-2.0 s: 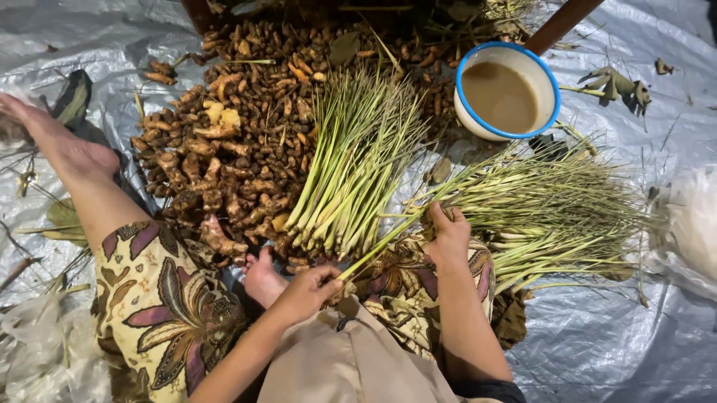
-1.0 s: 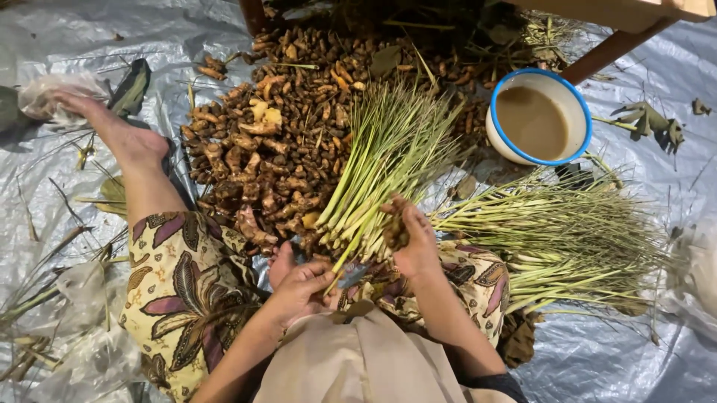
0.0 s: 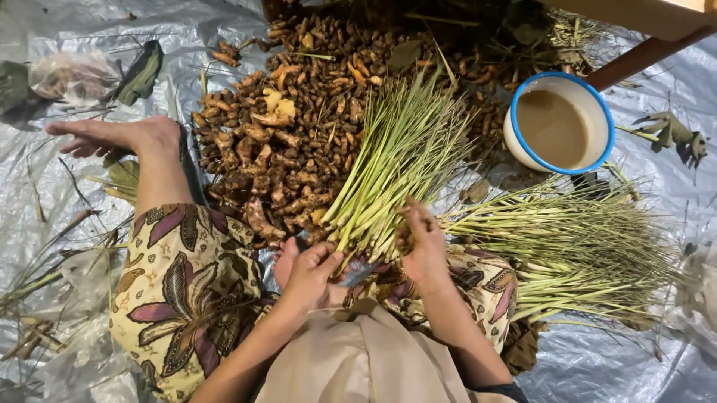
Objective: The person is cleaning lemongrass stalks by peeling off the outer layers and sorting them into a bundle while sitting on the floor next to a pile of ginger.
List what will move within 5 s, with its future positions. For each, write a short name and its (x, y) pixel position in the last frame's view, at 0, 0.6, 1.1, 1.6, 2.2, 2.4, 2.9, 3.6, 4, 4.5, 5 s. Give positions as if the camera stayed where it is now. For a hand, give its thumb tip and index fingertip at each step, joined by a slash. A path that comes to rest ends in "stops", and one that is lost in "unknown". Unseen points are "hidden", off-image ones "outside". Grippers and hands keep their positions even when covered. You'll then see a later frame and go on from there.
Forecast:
lemongrass stalk: (371, 190) (360, 178) (334, 173) (370, 190) (309, 183) (277, 178) (242, 178) (209, 168) (197, 173) (265, 164) (335, 158)
crumpled brown wiping wad: (404, 235) (359, 265) (366, 263) hidden hidden hidden hidden (524, 241) (558, 251) (475, 231) hidden
thin lemongrass outer sheath: hidden hidden hidden hidden (357, 244) (351, 236) (377, 268) (379, 223) (394, 226) (376, 211) (353, 251)
left hand: (340, 253)/(342, 253) (339, 244)/(342, 247) (329, 242)/(340, 248) (342, 272)/(336, 280) (314, 249)/(326, 256) (308, 241)/(318, 249) (263, 222)/(276, 221) (245, 224)/(256, 227) (231, 224)/(244, 224) (268, 210)/(273, 199) (321, 216)/(332, 227)
right hand: (411, 208)/(409, 200) (359, 254)/(358, 258) (368, 247)/(367, 245) (343, 259)/(351, 261) (346, 259)/(349, 259) (348, 265)/(347, 266) (376, 275)/(375, 275) (565, 234)/(551, 235) (590, 248)/(586, 240) (484, 209)/(481, 208) (352, 269)/(351, 262)

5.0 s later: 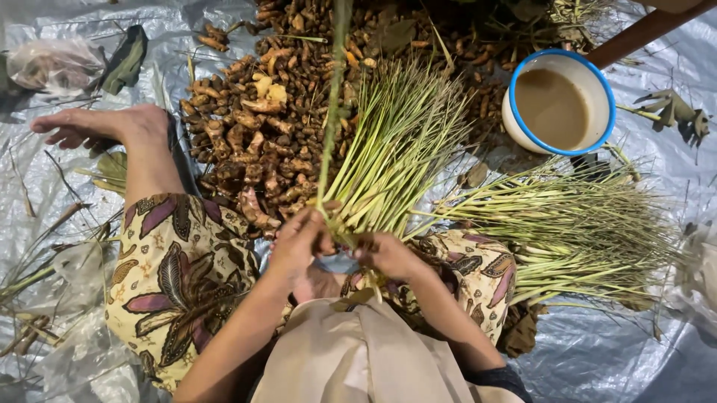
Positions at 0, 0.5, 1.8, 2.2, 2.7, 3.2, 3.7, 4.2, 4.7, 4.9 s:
lemongrass stalk: (328, 146) (91, 143) (43, 179) (320, 156) (366, 171) (416, 213) (453, 214) (455, 213) (439, 216) (421, 222)
crumpled brown wiping wad: hidden hidden hidden hidden hidden hidden (442, 232) (438, 229) (428, 224) (375, 251)
thin lemongrass outer sheath: (350, 241) (207, 176) (170, 198) (427, 247) (366, 252) (328, 273) hidden hidden hidden hidden
left hand: (315, 206)/(327, 217) (103, 160)/(124, 164) (82, 163)/(92, 187) (321, 214)/(308, 178) (340, 214)/(348, 242) (329, 260)/(334, 266) (274, 216)/(266, 214) (256, 208)/(257, 195) (362, 219)/(371, 231) (366, 216)/(372, 232)
right hand: (349, 259)/(347, 252) (400, 245)/(398, 241) (462, 243)/(465, 231) (447, 216)/(446, 217) (361, 260)/(361, 244) (379, 234)/(376, 231) (451, 210)/(445, 207) (454, 207)/(449, 203) (448, 208)/(448, 206) (386, 234)/(378, 218)

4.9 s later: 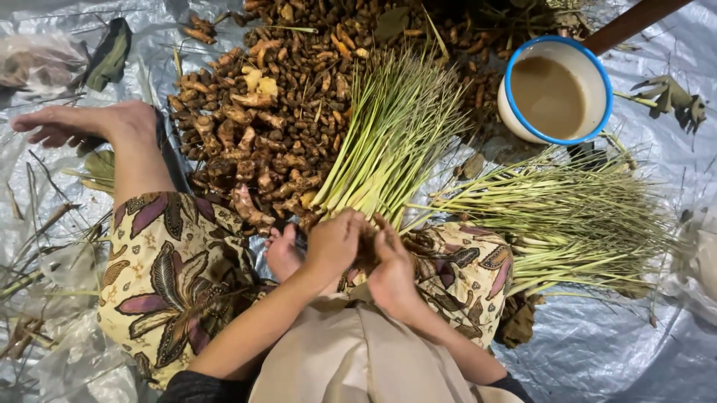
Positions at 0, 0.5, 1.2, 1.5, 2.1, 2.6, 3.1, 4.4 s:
lemongrass stalk: (414, 215) (434, 222) (394, 204) (414, 211) (389, 194) (396, 197) (351, 154) (355, 144)
crumpled brown wiping wad: (369, 246) (430, 217) (367, 245) (402, 213) (366, 238) (398, 186) hidden (510, 195)
left hand: (359, 211)/(365, 227) (363, 277)/(352, 288) (354, 240)/(357, 249) (360, 263)/(363, 275) (354, 255)/(350, 271) (351, 259)/(354, 270) (331, 216)/(330, 216) (413, 238)/(408, 248)
right hand: (379, 229)/(371, 212) (451, 195)/(450, 197) (356, 234)/(371, 209) (420, 192)/(419, 183) (353, 235)/(359, 209) (408, 171)/(408, 166) (490, 204)/(493, 194) (496, 194)/(502, 175)

